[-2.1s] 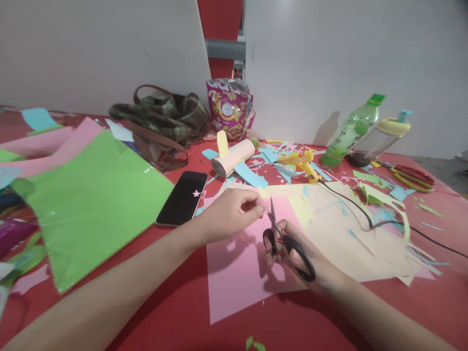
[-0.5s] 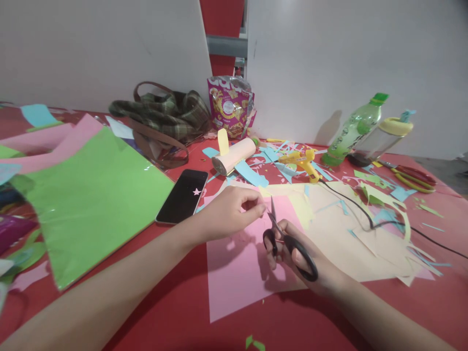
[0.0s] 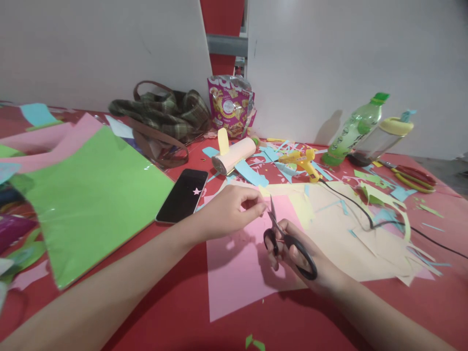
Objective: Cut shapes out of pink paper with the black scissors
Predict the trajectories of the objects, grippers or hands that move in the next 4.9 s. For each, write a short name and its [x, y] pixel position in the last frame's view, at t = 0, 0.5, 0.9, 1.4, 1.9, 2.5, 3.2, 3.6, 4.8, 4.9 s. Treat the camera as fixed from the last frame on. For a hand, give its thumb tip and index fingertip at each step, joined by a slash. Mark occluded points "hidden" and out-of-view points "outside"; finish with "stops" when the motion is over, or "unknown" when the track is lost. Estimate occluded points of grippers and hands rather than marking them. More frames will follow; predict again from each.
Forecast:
left hand: [265, 204]/[258, 219] [266, 204]/[259, 219] [267, 204]/[261, 219] [269, 204]/[262, 219] [269, 204]/[262, 218] [270, 204]/[262, 218] [265, 208]/[253, 220] [264, 209]/[253, 222] [274, 209]/[270, 226] [274, 209]/[271, 227]
right hand: [291, 247]/[285, 245] [296, 248]/[286, 244] [299, 247]/[286, 245] [301, 250]/[288, 246] [299, 249]/[289, 245] [294, 249]/[287, 244] [289, 250]/[285, 247] [286, 251]/[285, 248] [294, 245]/[287, 245] [294, 245]/[288, 244]

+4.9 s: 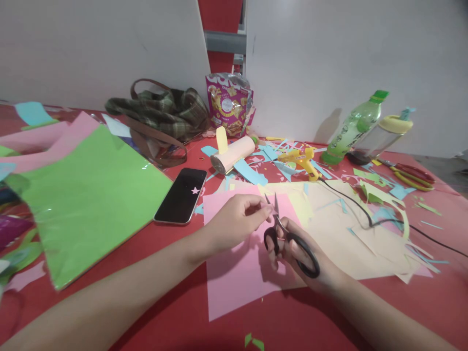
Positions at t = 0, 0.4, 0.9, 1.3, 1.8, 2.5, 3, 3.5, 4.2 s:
black scissors: [282, 231] [282, 230] [281, 233] [280, 233] [280, 232] [287, 223] [299, 216] [299, 215] [295, 215]
small pink paper star cutout: [273, 210] [275, 211] [273, 212] [273, 213] [274, 213] [274, 214] [281, 230] [279, 227] [275, 217]
left hand: [273, 208]/[270, 226] [276, 209]/[271, 227] [274, 211]/[270, 231] [273, 213]/[270, 233] [274, 214]/[270, 234] [274, 214]/[268, 232] [281, 236]/[272, 249] [274, 223]/[271, 238] [271, 214]/[263, 229]
right hand: [293, 244]/[287, 243] [291, 242]/[285, 242] [285, 244]/[283, 243] [282, 246]/[282, 243] [281, 243]/[281, 242] [288, 230]/[292, 234] [284, 233]/[299, 224] [283, 230]/[299, 222] [286, 226]/[296, 224]

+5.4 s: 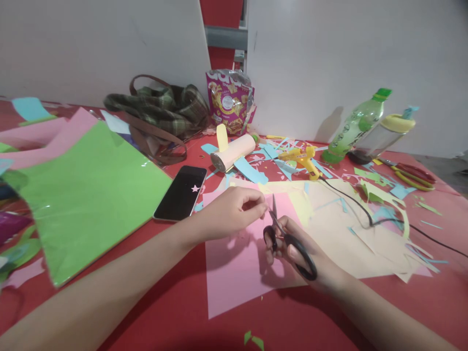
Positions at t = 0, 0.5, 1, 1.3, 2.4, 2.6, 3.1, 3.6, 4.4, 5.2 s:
small pink paper star cutout: [268, 206] [268, 206] [267, 206] [268, 205] [266, 207] [265, 207] [268, 207] [273, 208] [274, 213] [276, 212]
left hand: [264, 206]/[256, 220] [264, 207]/[256, 220] [263, 208]/[257, 220] [264, 207]/[257, 221] [264, 209]/[253, 221] [265, 208]/[256, 221] [268, 208]/[261, 223] [272, 207]/[267, 226] [275, 213]/[275, 234] [278, 213]/[273, 232]

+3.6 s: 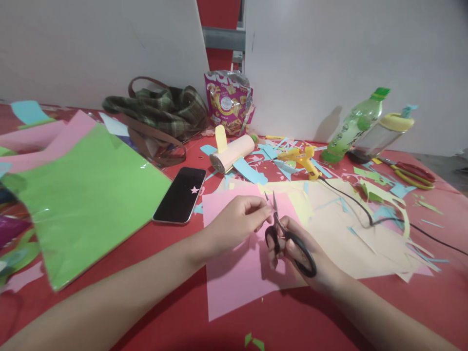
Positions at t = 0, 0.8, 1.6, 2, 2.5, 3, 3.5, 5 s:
black scissors: [280, 230] [280, 231] [281, 232] [280, 233] [280, 233] [293, 216] [300, 214] [301, 214]
small pink paper star cutout: [272, 209] [274, 214] [275, 213] [275, 215] [274, 214] [279, 222] [282, 226] [281, 226]
left hand: [271, 208]/[266, 227] [274, 214]/[274, 235] [277, 214]/[273, 233] [275, 216]/[272, 235] [275, 216]/[268, 234] [276, 220]/[267, 238] [280, 229]/[271, 246] [284, 226]/[275, 243]
right hand: [289, 243]/[288, 242] [290, 246]/[280, 244] [286, 244]/[279, 242] [286, 247]/[279, 245] [283, 245]/[282, 245] [287, 227]/[296, 228] [283, 229]/[298, 222] [286, 227]/[302, 220]

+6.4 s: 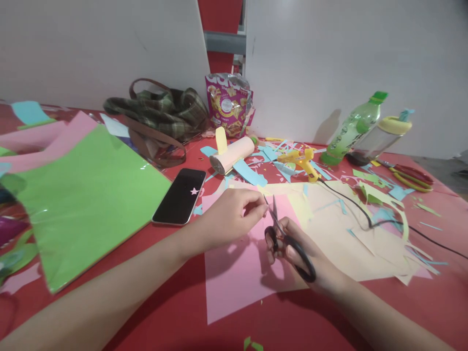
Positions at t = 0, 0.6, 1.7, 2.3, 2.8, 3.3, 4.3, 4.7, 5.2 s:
small pink paper star cutout: [268, 207] [269, 207] [268, 207] [266, 210] [267, 210] [270, 211] [274, 214] stops
left hand: [265, 207]/[261, 222] [267, 207]/[266, 222] [264, 207]/[261, 221] [262, 211]/[260, 225] [263, 212]/[260, 225] [267, 212]/[265, 225] [274, 215]/[271, 232] stops

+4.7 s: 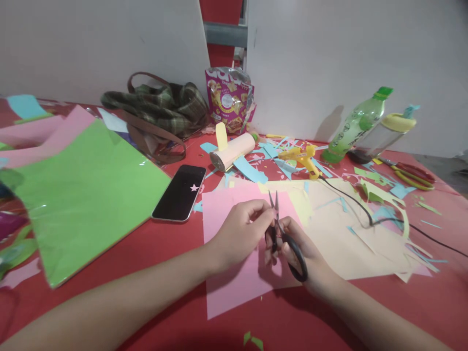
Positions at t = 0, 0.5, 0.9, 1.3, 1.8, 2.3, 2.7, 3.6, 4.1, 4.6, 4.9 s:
black scissors: [280, 230] [281, 230] [280, 228] [293, 214] [296, 215] [297, 213] [296, 215] [307, 207] [310, 203] [312, 198] [323, 198]
small pink paper star cutout: [275, 212] [276, 212] [275, 212] [279, 221] [278, 225] [278, 228] [278, 228] [288, 214] [292, 209] [295, 207] [303, 206]
palm-sized pink paper piece: [284, 208] [284, 208] [284, 208] [284, 208] [284, 208] [284, 208] [284, 208] [284, 208] [284, 208] [288, 215] [293, 220]
left hand: [275, 212]/[274, 230] [276, 214]/[272, 232] [276, 214]/[271, 231] [275, 217]/[275, 233] [279, 224]/[275, 237] [244, 227]/[235, 234] [243, 218]/[240, 227] [270, 260]/[257, 243] [284, 268]/[277, 235] [283, 246]/[280, 230] [272, 212]/[263, 222]
right hand: [282, 242]/[284, 241] [285, 244]/[283, 240] [282, 241]/[284, 240] [287, 228]/[297, 224] [283, 229]/[299, 221] [283, 226]/[301, 220] [284, 228]/[300, 220] [293, 215]/[309, 210] [297, 208]/[314, 206] [300, 206]/[314, 203] [309, 201]/[325, 201]

